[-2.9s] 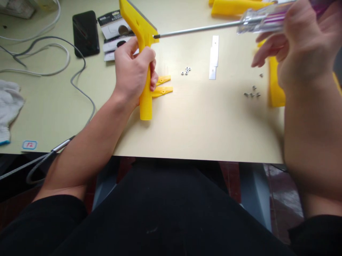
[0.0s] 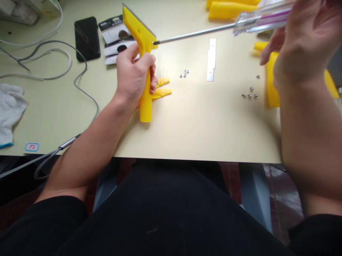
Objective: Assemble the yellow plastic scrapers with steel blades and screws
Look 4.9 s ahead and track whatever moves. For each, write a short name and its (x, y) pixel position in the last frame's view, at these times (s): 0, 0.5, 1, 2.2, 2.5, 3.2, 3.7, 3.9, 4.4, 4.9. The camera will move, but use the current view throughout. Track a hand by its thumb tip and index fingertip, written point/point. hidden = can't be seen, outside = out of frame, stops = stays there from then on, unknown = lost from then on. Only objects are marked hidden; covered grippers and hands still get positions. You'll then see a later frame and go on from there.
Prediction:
yellow scraper with steel blade: (145, 64) (142, 67) (139, 70) (139, 72) (141, 72) (140, 72) (140, 72) (141, 73) (141, 72) (139, 71)
screwdriver with clear purple handle: hidden (238, 25) (240, 17) (232, 29) (236, 15) (235, 26) (235, 27) (234, 26) (234, 30) (232, 31)
left hand: (164, 57)/(149, 60) (159, 51)/(146, 55) (154, 51)/(142, 54) (152, 52)/(143, 54) (154, 53)/(145, 56) (155, 53)/(145, 54) (156, 53)/(144, 55) (156, 53)/(146, 55) (155, 50)/(145, 53) (153, 51)/(144, 52)

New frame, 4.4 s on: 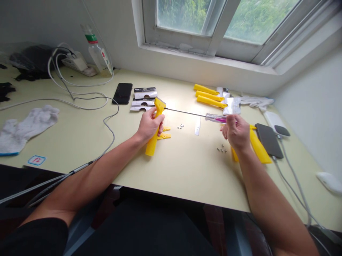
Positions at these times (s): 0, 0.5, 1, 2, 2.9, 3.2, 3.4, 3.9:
yellow scraper with steel blade: (156, 124) (155, 123) (155, 123) (155, 124) (155, 123) (161, 129) (162, 133) (165, 133)
screwdriver with clear purple handle: (207, 117) (206, 117) (207, 115) (207, 118) (210, 117) (184, 126) (169, 155) (169, 155)
left hand: (167, 116)/(161, 116) (166, 116)/(160, 115) (166, 116)/(161, 116) (166, 116)/(161, 116) (165, 113)/(159, 114) (163, 111)/(166, 111) (168, 114)/(169, 109) (176, 120)/(167, 115)
right hand: (228, 115)/(224, 120) (224, 117)/(222, 117) (223, 119)/(226, 110) (221, 119)/(221, 118) (225, 117)/(220, 115) (191, 135)/(192, 129) (182, 139)/(184, 138) (187, 134)/(184, 136)

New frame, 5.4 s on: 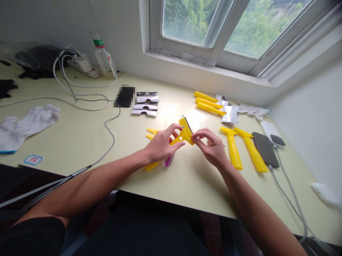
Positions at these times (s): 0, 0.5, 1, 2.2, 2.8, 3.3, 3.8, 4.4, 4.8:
yellow scraper with steel blade: (174, 141) (176, 143) (173, 134) (172, 151) (172, 153) stops
left hand: (186, 143)/(182, 132) (187, 146)/(188, 137) (175, 136)/(183, 132) (186, 136)/(187, 134) (189, 140)/(188, 139) (189, 139)/(189, 138) (188, 139)/(189, 138) (189, 140)/(190, 139) (188, 138)/(188, 137)
right hand: (194, 139)/(192, 137) (193, 141)/(190, 131) (221, 148)/(222, 149) (199, 141)/(195, 139) (195, 141)/(196, 140) stops

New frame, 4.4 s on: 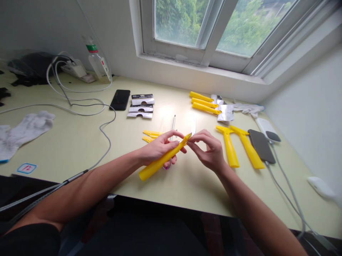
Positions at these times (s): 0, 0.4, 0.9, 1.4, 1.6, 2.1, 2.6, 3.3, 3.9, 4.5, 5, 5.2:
yellow scraper with steel blade: (167, 156) (167, 156) (161, 142) (160, 142) (160, 140) (159, 140) (159, 140) (156, 136) (156, 136) (156, 137) (157, 139) (155, 136)
screwdriver with clear purple handle: (172, 139) (172, 139) (172, 148) (207, 123) (218, 121) (214, 124) (211, 123) (204, 122) (205, 122) (204, 123) (207, 124) (204, 121)
small steel screw: (188, 142) (187, 140) hidden hidden hidden (168, 117) (168, 117) (162, 113) (164, 114) (164, 116) hidden hidden
left hand: (183, 141)/(185, 140) (182, 139)/(183, 137) (167, 124)/(167, 121) (167, 123)/(166, 119) (163, 121)/(162, 117) (163, 122)/(162, 118) (163, 121)/(163, 118) (157, 117)/(157, 115) (159, 118)/(160, 116) stops
right hand: (190, 144)/(190, 143) (188, 142)/(190, 141) (166, 167)/(168, 155) (232, 119)/(226, 124) (249, 117)/(240, 124) (242, 117)/(233, 125) (237, 114)/(225, 124) (229, 119)/(224, 117) (223, 120)/(227, 116) (223, 122)/(226, 115) (224, 120)/(223, 119) (219, 124)/(220, 117)

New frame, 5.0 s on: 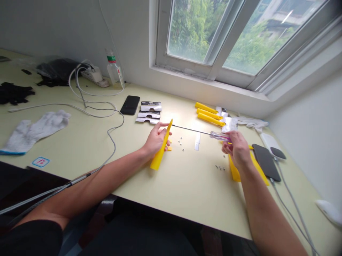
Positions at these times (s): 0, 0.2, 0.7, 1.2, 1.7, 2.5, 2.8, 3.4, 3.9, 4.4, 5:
yellow scraper with steel blade: (163, 145) (161, 142) (162, 143) (162, 144) (162, 143) (165, 146) (161, 139) (165, 144) (182, 147) (194, 138) (227, 124)
screwdriver with clear purple handle: (212, 134) (209, 132) (211, 132) (211, 133) (211, 135) (217, 135) (210, 130) (177, 156) stops
black and white card sleeve: (151, 106) (151, 106) (151, 106) (151, 106) (151, 106) (151, 106) (151, 106) (151, 106) (151, 106) (152, 103) (173, 112)
left hand: (166, 128)/(168, 126) (165, 127)/(167, 124) (166, 127)/(167, 125) (166, 128)/(166, 126) (166, 127)/(166, 124) (170, 129)/(169, 125) (164, 124)/(164, 119) (174, 129)/(167, 128) (189, 157)/(188, 152) (167, 107)/(159, 98) (175, 123)/(179, 107)
right hand: (229, 132)/(227, 131) (223, 135)/(224, 129) (229, 133)/(228, 128) (226, 133)/(226, 129) (230, 133)/(228, 130) (236, 131)/(233, 134) (225, 134)/(221, 131) (189, 154)/(187, 150) (201, 150)/(195, 144) (211, 138)/(210, 139) (244, 130)/(243, 132)

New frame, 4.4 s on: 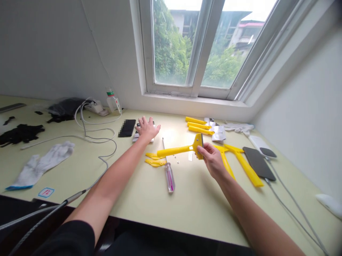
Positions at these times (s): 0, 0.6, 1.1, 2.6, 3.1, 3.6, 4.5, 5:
yellow scraper with steel blade: (183, 149) (206, 133) (192, 146) (175, 150) (204, 132) (203, 131) (199, 131) (199, 131)
black and white card sleeve: (145, 124) (163, 130) (171, 148) (190, 144) (217, 133) stops
black and white card sleeve: (143, 133) (143, 133) (143, 133) (143, 133) (143, 133) (143, 133) (152, 132) (152, 131)
left hand: (159, 126)/(152, 119) (166, 138)/(167, 124) (169, 164)/(175, 157) (183, 178)/(192, 170) unknown
right hand: (197, 147)/(198, 148) (221, 137)/(223, 138) (205, 143)/(207, 143) (192, 148)/(190, 149) (216, 136)/(220, 136) (215, 135)/(220, 136) (181, 160)/(180, 158) (179, 161)/(180, 163)

